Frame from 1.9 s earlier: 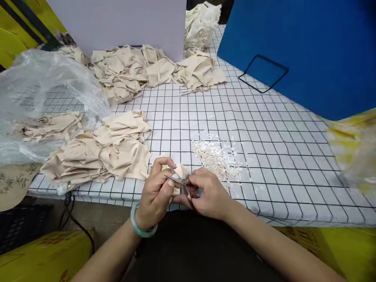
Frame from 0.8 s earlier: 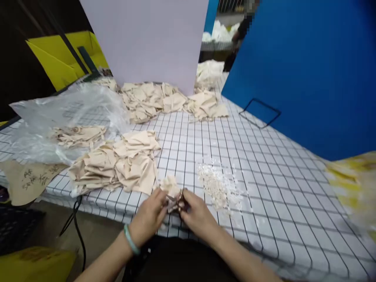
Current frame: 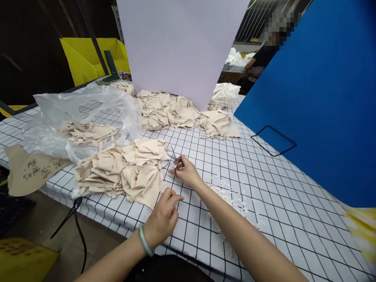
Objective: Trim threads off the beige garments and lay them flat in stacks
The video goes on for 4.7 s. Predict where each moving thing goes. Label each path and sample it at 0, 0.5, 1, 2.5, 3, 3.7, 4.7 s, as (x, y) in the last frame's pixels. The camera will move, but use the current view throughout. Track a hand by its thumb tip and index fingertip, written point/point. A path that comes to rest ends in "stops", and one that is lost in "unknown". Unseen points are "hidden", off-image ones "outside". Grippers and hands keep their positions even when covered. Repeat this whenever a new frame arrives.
metal scissors: (177, 161) (200, 174) (200, 191) (198, 211) (202, 227) (204, 228) (237, 234)
beige garment: (150, 151) (169, 166) (174, 184) (185, 194) (190, 195) (190, 195) (189, 208)
left hand: (172, 207)/(186, 200) (172, 185)/(175, 192) (175, 183)/(176, 190) (180, 200)/(188, 213) (190, 212)/(195, 227) (195, 219)/(201, 233) (166, 181)/(177, 178)
right hand: (170, 168)/(177, 164) (183, 181)/(192, 177) (184, 199)/(191, 192) (181, 220)/(187, 212) (189, 243)/(208, 245) (191, 241)/(212, 250) (215, 242)/(220, 240)

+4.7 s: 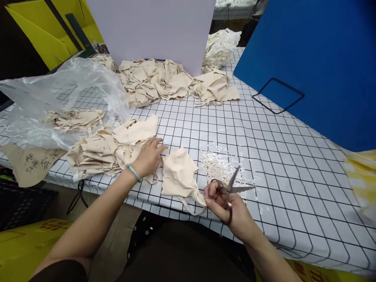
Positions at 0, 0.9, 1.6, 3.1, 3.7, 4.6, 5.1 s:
metal scissors: (228, 190) (236, 102) (186, 151) (193, 171) (197, 189) (204, 190) (251, 190)
beige garment: (180, 175) (184, 156) (177, 159) (176, 187) (176, 175) (177, 168) (185, 178)
left hand: (159, 156)/(170, 151) (134, 182)/(146, 187) (168, 159)/(172, 162) (177, 162)/(185, 172) (189, 181)/(187, 192) (200, 184)/(202, 193) (196, 182)/(190, 190)
right hand: (206, 199)/(212, 197) (203, 114)/(217, 112) (182, 158)/(182, 154) (176, 186)/(181, 177) (187, 205)/(206, 204) (194, 202)/(214, 208) (227, 190)/(237, 185)

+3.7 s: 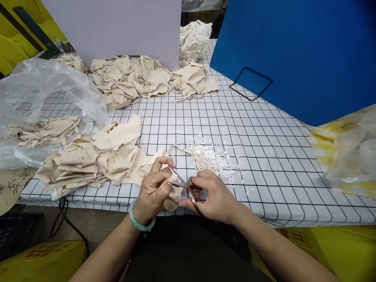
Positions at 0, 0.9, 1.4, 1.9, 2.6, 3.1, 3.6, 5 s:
metal scissors: (186, 186) (193, 185) (236, 176) (174, 153) (192, 157) (203, 145) (176, 168) (150, 167)
beige garment: (162, 176) (163, 168) (173, 177) (164, 178) hidden hidden hidden hidden
beige garment: (123, 165) (123, 165) (123, 165) (123, 165) (123, 165) (118, 164) (126, 171) (122, 174)
left hand: (175, 180)/(176, 191) (187, 180)/(191, 189) (184, 178)/(179, 187) (159, 140)/(162, 144) (201, 169)/(197, 152) (148, 167)/(145, 170) (150, 191)/(151, 196) (146, 192)/(145, 180)
right hand: (178, 203)/(196, 199) (184, 199)/(204, 200) (215, 181)/(223, 174) (176, 157)/(173, 156) (179, 166)/(183, 159) (186, 150)/(190, 150) (165, 175)/(169, 170) (143, 177)/(148, 172)

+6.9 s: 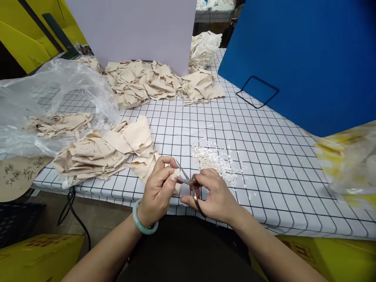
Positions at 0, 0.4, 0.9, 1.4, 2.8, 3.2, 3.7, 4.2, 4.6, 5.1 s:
metal scissors: (190, 183) (191, 184) (192, 184) (223, 183) (175, 170) (177, 163) (177, 153) (177, 164) (176, 164) (190, 183)
beige garment: (147, 167) (148, 167) (150, 167) (159, 168) (163, 157) (166, 156) (163, 155) (165, 163) (165, 156) (169, 156)
left hand: (175, 172)/(182, 184) (178, 175)/(182, 189) (183, 176)/(190, 187) (214, 175)/(213, 187) (144, 166)/(145, 166) (157, 156)/(157, 158) (159, 172)/(161, 174) (164, 169)/(168, 178) (165, 165)/(174, 176) (178, 172)/(184, 186)
right hand: (179, 198)/(197, 196) (179, 199)/(199, 199) (181, 197)/(203, 200) (213, 188)/(226, 198) (161, 171)/(167, 164) (162, 168)/(168, 158) (173, 162)/(169, 153) (172, 171)/(170, 164) (159, 177)/(165, 174) (180, 198)/(197, 197)

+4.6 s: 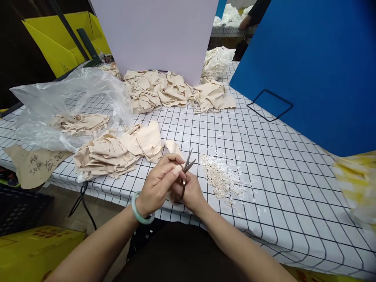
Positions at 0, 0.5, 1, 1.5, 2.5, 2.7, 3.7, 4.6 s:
metal scissors: (185, 170) (198, 190) (202, 191) (218, 194) (181, 113) (202, 65) (199, 153) (189, 151)
beige garment: (174, 161) (175, 161) (174, 163) (174, 164) (176, 142) (171, 81) (175, 90) (175, 90)
beige garment: (145, 141) (145, 141) (145, 141) (145, 141) (145, 141) (145, 141) (159, 158) (172, 159)
left hand: (177, 169)/(183, 181) (188, 177)/(193, 192) (193, 182)/(197, 196) (214, 185)/(216, 198) (171, 121)/(174, 121) (175, 78)/(168, 64) (177, 183)/(177, 187) (153, 157)/(155, 158)
right hand: (168, 181)/(173, 179) (187, 204)/(204, 204) (189, 203)/(209, 207) (206, 199)/(227, 213) (180, 121)/(179, 118) (184, 81)/(188, 79) (187, 154)/(193, 153) (180, 156)/(186, 151)

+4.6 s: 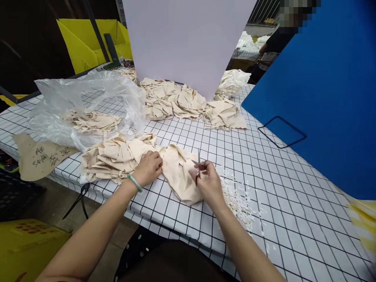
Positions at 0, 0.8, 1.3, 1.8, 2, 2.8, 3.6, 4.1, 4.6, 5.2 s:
metal scissors: (199, 167) (198, 166) (205, 146) (189, 178) (181, 182) (187, 190) (209, 214) (210, 213) (215, 215) (267, 221)
beige garment: (180, 172) (181, 168) (186, 171) (188, 176) (185, 188) (175, 199) (188, 187) (191, 187) (196, 188) (206, 190)
left hand: (160, 167)/(162, 168) (168, 164)/(168, 167) (169, 174)/(167, 180) (179, 182)/(185, 198) (175, 182)/(182, 199) (177, 180)/(184, 197) (201, 197)/(202, 212) (204, 198)/(205, 215) (213, 203)/(214, 218) (216, 166)/(209, 176)
right hand: (190, 171)/(196, 167) (183, 173)/(191, 161) (189, 154)/(195, 151) (175, 188)/(182, 181) (168, 192)/(171, 188) (170, 198)/(174, 191) (197, 226)/(217, 233) (197, 224)/(216, 231) (203, 223)/(222, 235) (242, 217)/(250, 215)

